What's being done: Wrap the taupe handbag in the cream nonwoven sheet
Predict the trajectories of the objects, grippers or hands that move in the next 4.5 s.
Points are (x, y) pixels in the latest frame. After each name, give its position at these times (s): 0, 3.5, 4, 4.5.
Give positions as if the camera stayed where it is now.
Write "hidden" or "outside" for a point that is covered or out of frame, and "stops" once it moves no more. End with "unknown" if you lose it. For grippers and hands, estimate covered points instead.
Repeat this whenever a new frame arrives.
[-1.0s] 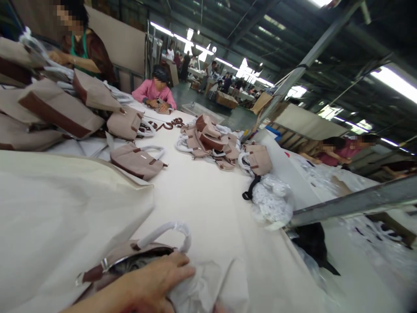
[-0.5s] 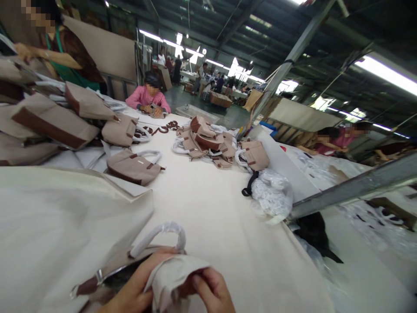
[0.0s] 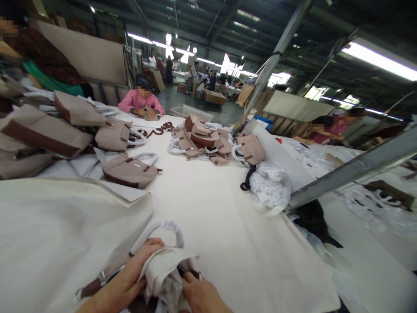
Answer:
large cream sheet: (65, 239) hidden (15, 268) (30, 261)

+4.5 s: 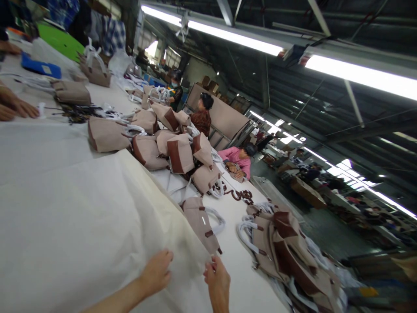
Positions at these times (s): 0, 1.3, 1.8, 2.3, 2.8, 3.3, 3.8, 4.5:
large cream sheet: (104, 235) hidden (42, 246) (88, 288) (97, 297) outside outside outside

